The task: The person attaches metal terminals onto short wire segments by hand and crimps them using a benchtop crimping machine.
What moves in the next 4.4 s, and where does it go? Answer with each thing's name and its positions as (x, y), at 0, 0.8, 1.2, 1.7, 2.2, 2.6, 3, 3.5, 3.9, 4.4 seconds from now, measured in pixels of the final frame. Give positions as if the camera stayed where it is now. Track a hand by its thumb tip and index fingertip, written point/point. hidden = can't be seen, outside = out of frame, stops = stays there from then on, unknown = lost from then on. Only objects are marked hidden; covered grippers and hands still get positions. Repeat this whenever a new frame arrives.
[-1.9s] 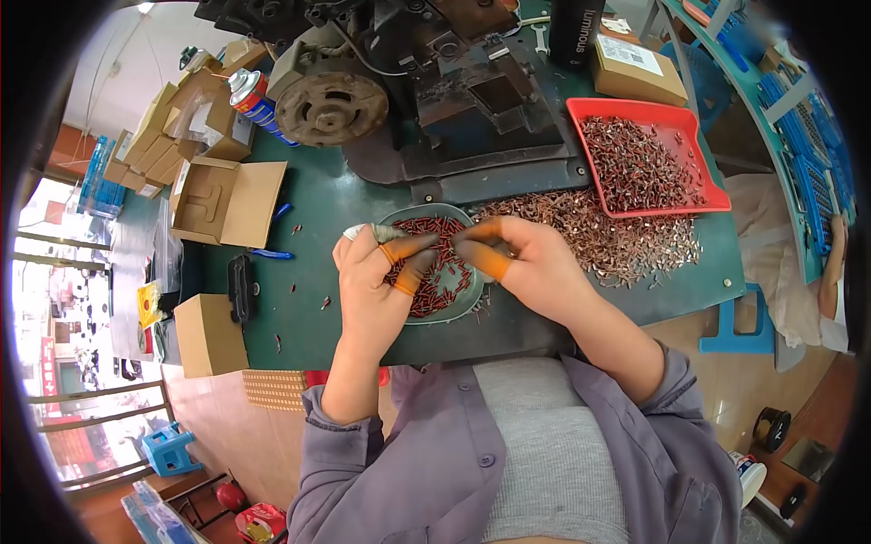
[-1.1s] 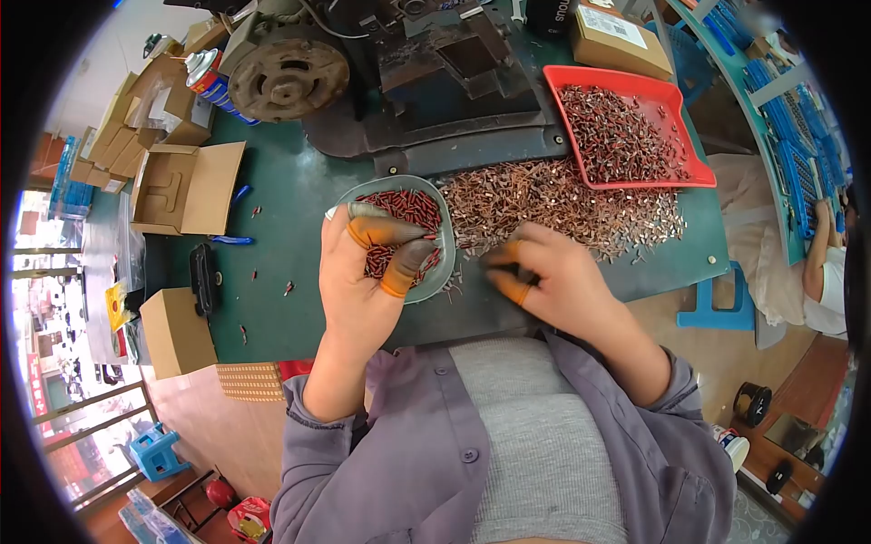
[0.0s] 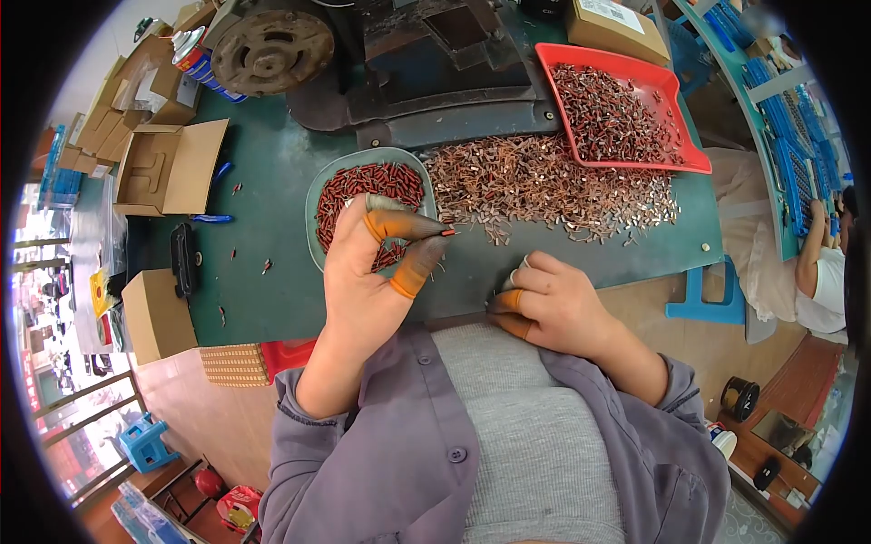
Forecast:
short red wire segment: (446, 233) (503, 186) (471, 122) outside hidden hidden hidden hidden hidden hidden
small metal terminal: hidden (505, 195) (506, 166) outside hidden hidden hidden hidden hidden hidden
left hand: (437, 246)/(427, 233) (491, 194)/(485, 179) (455, 141)/(447, 124) (429, 12)/outside (445, 7)/outside (446, 14)/outside (442, 8)/outside (455, 23)/(439, 12) unknown
right hand: (501, 318)/(503, 307) (513, 200)/(504, 198) (510, 166)/(500, 169) outside outside outside outside outside (633, 82)/(633, 86) (621, 208)/(619, 195)

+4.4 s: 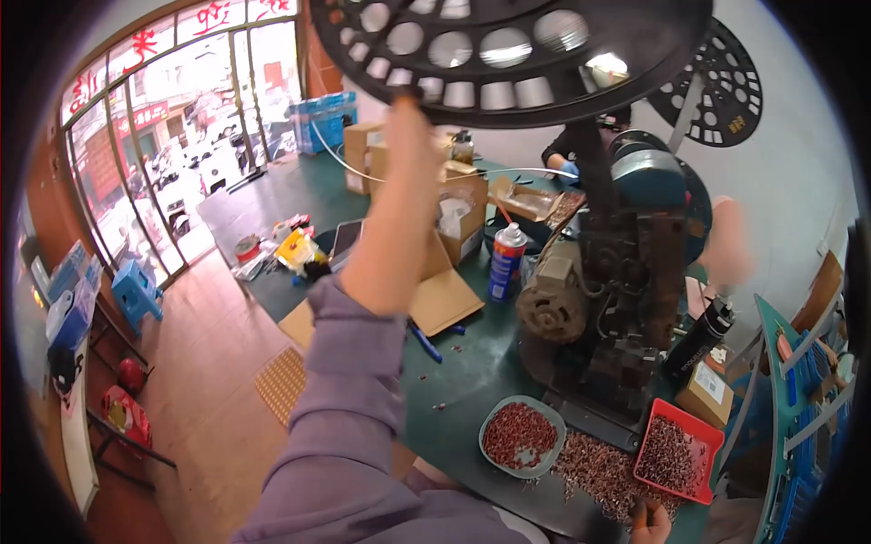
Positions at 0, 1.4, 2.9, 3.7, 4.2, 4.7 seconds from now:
black perforated reel: (510, 48) (421, 110) hidden hidden hidden hidden
left hand: (407, 82)/(422, 80) (426, 80)/(442, 78) (399, 110)/(406, 106) (478, 374)/(481, 351) (524, 450)/(538, 441) (528, 448)/(540, 436)
right hand: (641, 503)/(644, 497) (652, 514)/(651, 508) (539, 526)/(542, 512) (518, 522)/(533, 490) (534, 522)/(542, 508) (532, 509)/(543, 493)

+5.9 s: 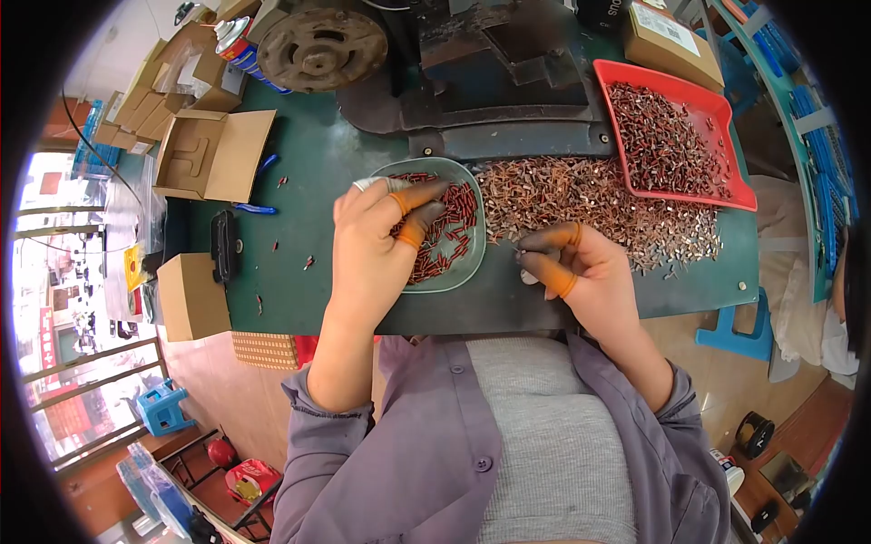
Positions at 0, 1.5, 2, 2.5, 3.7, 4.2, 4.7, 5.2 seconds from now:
short red wire segment: (448, 192) (476, 208) (459, 192) (504, 138) outside outside outside outside
small metal terminal: (519, 250) (480, 204) (507, 192) (559, 136) outside outside outside hidden
left hand: (430, 210)/(436, 187) (470, 224)/(458, 196) (452, 206)/(439, 190) (481, 160)/(477, 137) (498, 20)/(489, 11) (501, 15)/(492, 12) (497, 17)/(489, 7) (432, 183)/(431, 157)
right hand: (525, 261)/(529, 245) (492, 205)/(492, 197) (513, 208)/(525, 193) (561, 153)/(583, 138) outside outside outside (522, 20)/outside

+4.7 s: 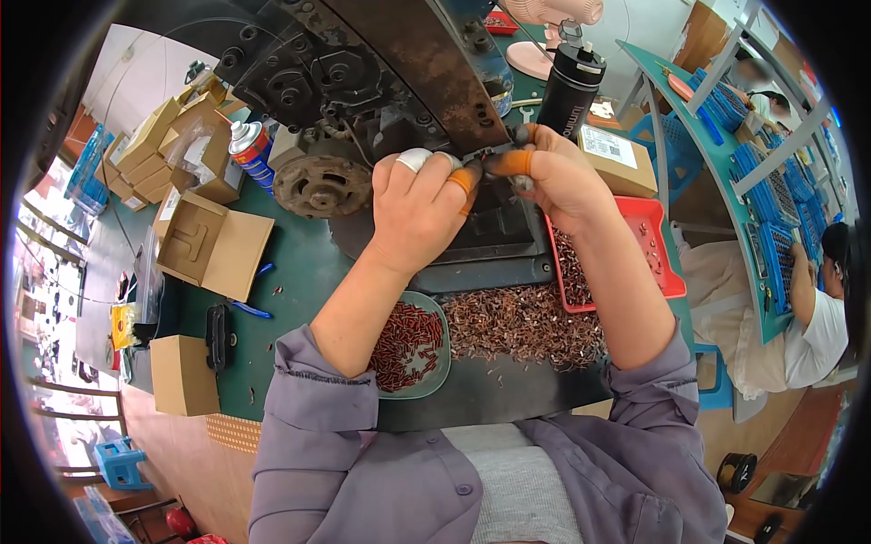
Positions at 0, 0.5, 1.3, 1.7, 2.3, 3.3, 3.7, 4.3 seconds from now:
short red wire segment: hidden hidden hidden hidden (456, 336) (475, 382) (486, 355) (479, 340)
small metal terminal: hidden hidden hidden hidden hidden (494, 371) (490, 349) (484, 342)
left hand: (468, 182)/(463, 182) (412, 318)/(413, 299) (399, 333)/(396, 325) (406, 333)/(400, 324) (442, 345)/(442, 333) (471, 387)/(460, 379) (482, 364)/(474, 349) (466, 341)/(462, 333)
right hand: (488, 165)/(492, 141) (486, 188)/(502, 164) (487, 166)/(494, 157) (483, 165)/(485, 157) (481, 341)/(478, 329) (506, 385)/(511, 373) (491, 352)/(494, 346) (481, 364)/(481, 356)

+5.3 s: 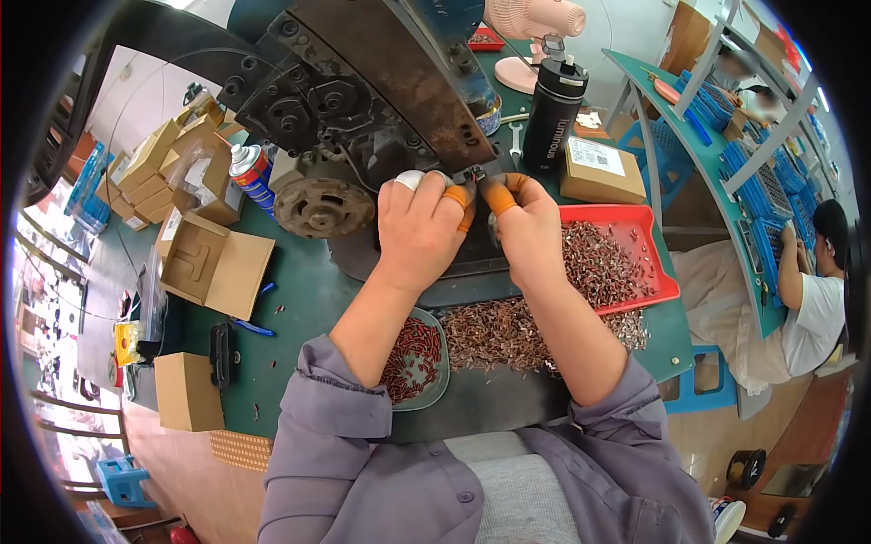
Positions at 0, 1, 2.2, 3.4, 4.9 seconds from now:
short red wire segment: hidden hidden hidden (452, 379) (477, 222)
small metal terminal: hidden hidden hidden (487, 380) (500, 201)
left hand: (460, 204)/(461, 196) (464, 201)/(455, 196) (400, 345)/(399, 336) (449, 385)/(441, 376) (462, 240)/(457, 242)
right hand: (485, 179)/(485, 180) (484, 187)/(489, 180) (493, 364)/(484, 352) (502, 394)/(499, 373) (505, 202)/(501, 206)

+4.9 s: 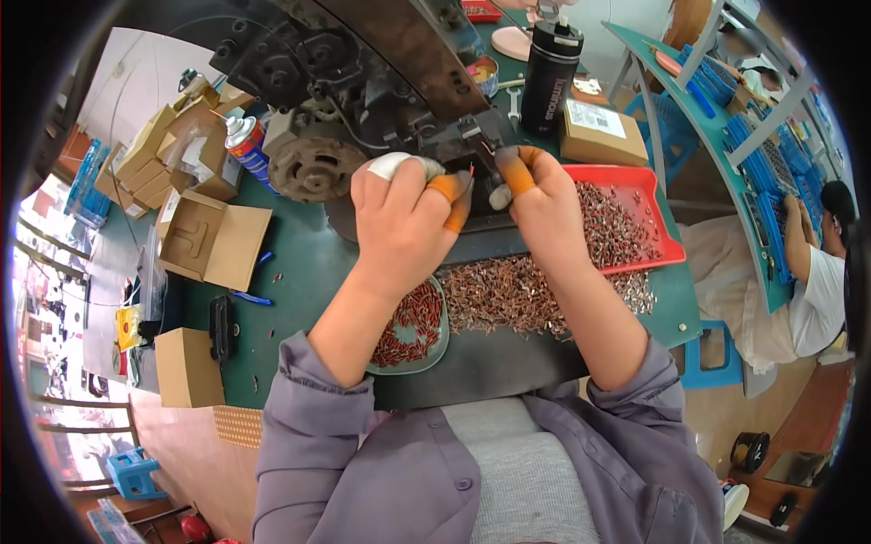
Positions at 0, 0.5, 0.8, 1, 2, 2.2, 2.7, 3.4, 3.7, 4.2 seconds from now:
short red wire segment: (471, 170) (467, 131) (467, 130) (468, 129) (469, 140) (469, 180) hidden hidden hidden hidden
small metal terminal: (495, 152) (473, 128) (473, 128) (474, 128) (471, 139) (474, 183) hidden hidden hidden hidden
left hand: (456, 191)/(451, 189) (454, 162)/(452, 148) (455, 159)/(454, 145) (454, 159)/(453, 144) (453, 165)/(445, 157) (455, 202)/(459, 190) (487, 305)/(490, 276) (499, 282)/(498, 271) (499, 293)/(495, 284) (493, 325)/(488, 319)
right hand: (500, 151)/(497, 158) (476, 135)/(482, 138) (478, 134)/(482, 138) (477, 134)/(481, 138) (480, 150)/(472, 146) (486, 187)/(474, 186) (569, 260)/(572, 245) (552, 294)/(555, 279) (556, 297)/(559, 282) (524, 345)/(535, 315)

